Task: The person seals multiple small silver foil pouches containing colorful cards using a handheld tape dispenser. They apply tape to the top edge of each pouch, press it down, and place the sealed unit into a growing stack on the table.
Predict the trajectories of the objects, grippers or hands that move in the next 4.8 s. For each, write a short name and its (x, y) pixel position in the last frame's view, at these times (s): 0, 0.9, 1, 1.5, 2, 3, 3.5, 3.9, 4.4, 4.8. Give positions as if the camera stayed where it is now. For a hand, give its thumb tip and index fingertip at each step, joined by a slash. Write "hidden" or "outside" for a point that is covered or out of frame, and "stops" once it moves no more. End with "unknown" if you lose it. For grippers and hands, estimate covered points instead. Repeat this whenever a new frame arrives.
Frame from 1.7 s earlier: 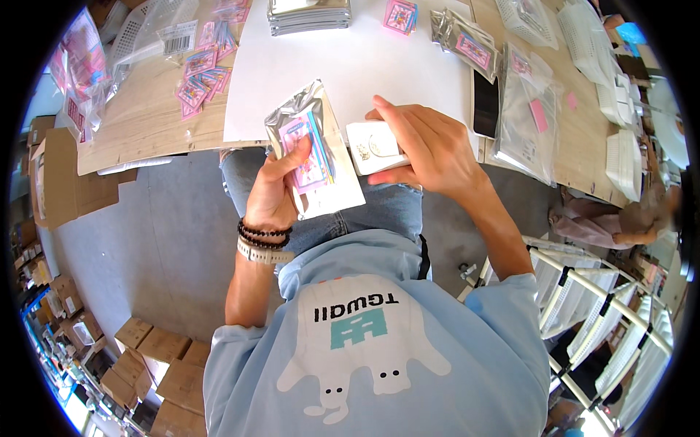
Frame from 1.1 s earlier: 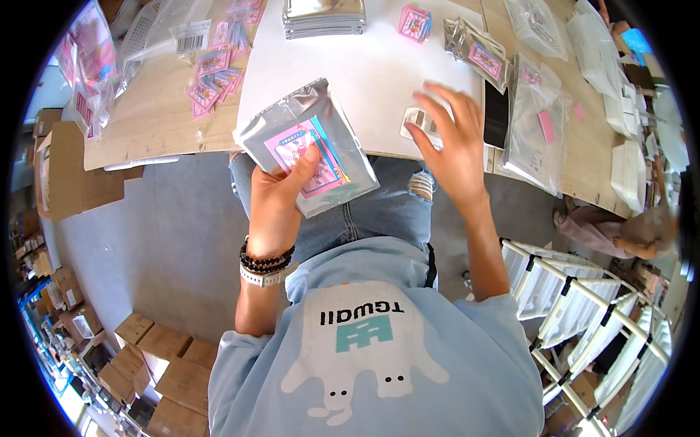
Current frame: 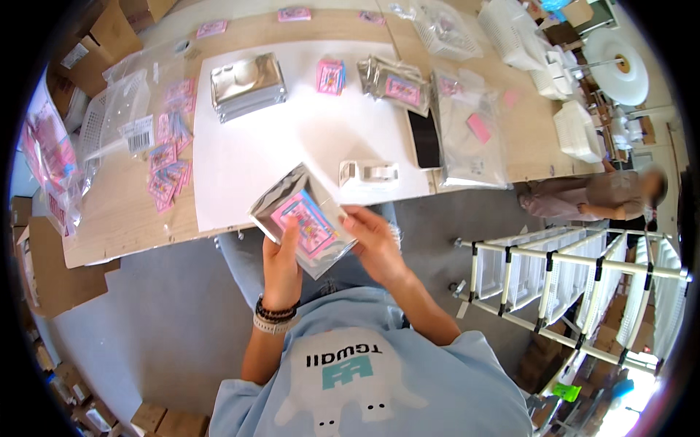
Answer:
silver pouch with pink card taped on: (304, 221) (401, 86) stops
silver foil pouch: (246, 78) (246, 78) (246, 78) (245, 76) (281, 142) (281, 170) (282, 171) (282, 173) (289, 205) (290, 204)
silver foil pouch: hidden hidden hidden hidden (249, 128) (225, 151) stops
pink and blue card: (329, 75) (329, 75) (329, 75) (329, 75) (329, 75) (329, 75) (332, 74) (327, 89) (288, 202) (285, 204)
left hand: (289, 221)/(300, 208) (284, 261)/(292, 252) (284, 264)/(291, 255) (282, 266)/(290, 259) (273, 265)/(281, 260) (248, 190)/(238, 165) (241, 188)/(234, 161) (261, 200)/(262, 176) (288, 243)/(293, 218) (281, 241)/(287, 222)
right hand: (345, 218)/(332, 211) (327, 80)/(323, 67) (271, 94)/(266, 78) (262, 92)/(251, 79) (285, 132)/(275, 124) (300, 183)/(288, 173) (334, 94)/(334, 86) (343, 95)/(345, 86) (313, 202)/(304, 200) (311, 217)/(302, 212)

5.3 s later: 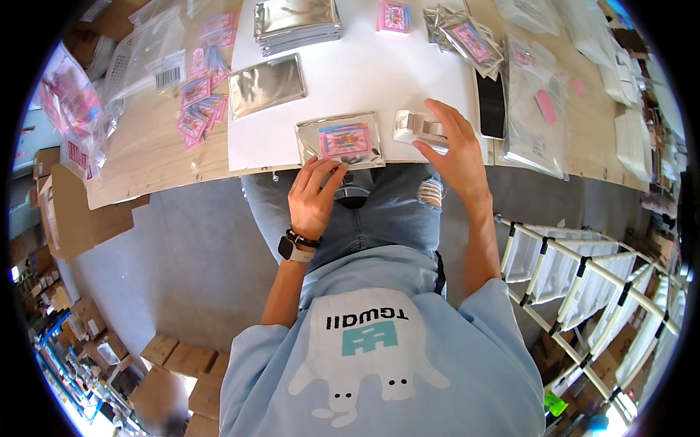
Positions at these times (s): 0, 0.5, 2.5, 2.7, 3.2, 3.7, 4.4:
white tape dispenser: (422, 129) (444, 128) (452, 140) (445, 159) (413, 191) (406, 193) (421, 172)
silver foil pouch: (340, 141) (365, 139) stops
pink and blue card: (345, 141) (371, 138) stops
left hand: (331, 183)/(343, 165) (359, 182)/(373, 165) (359, 167)/(372, 145) (375, 174)/(384, 151) (381, 188)/(384, 180) (368, 193)/(368, 189) (353, 180)/(356, 170)
right hand: (422, 139)/(428, 107) (441, 143)/(454, 109) (452, 157)/(465, 119) (444, 176)/(456, 134) (415, 205)/(414, 168) (414, 209)/(407, 171) (433, 194)/(425, 151)

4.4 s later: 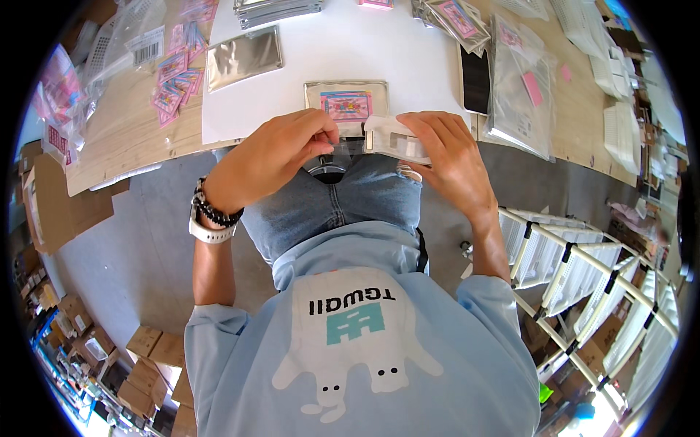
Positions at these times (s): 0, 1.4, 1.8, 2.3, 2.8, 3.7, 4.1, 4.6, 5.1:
white tape dispenser: (399, 140) (422, 116) (427, 105) stops
left hand: (326, 147)/(329, 136) (288, 106)/(277, 101) (306, 105)/(294, 99) (303, 104)/(298, 98) (307, 110)/(302, 98) (301, 110)/(294, 103) (302, 108)/(294, 103) (278, 111)/(271, 110) (308, 114)/(306, 119)
right hand: (412, 165)/(403, 118) (433, 135)/(429, 93) (439, 116)/(446, 85) (354, 123)/(335, 140) (353, 128)/(344, 143) (358, 121)/(349, 131) stops

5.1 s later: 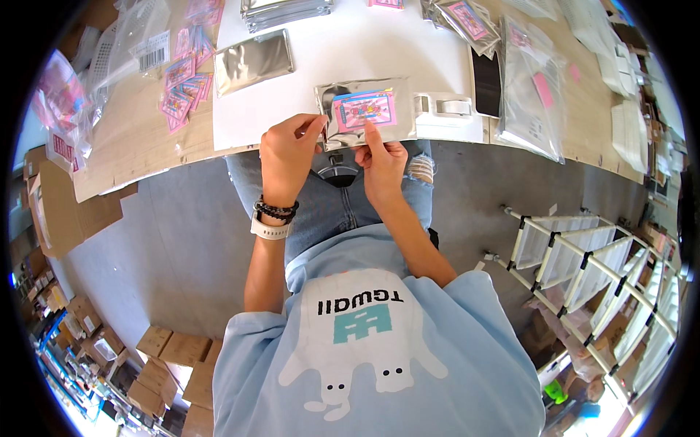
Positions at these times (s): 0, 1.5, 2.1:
left hand: (322, 120)/(320, 124) (343, 103)/(341, 104) (368, 116)/(379, 109)
right hand: (369, 124)/(360, 134) (421, 127)/(414, 84) (418, 125)/(415, 90)

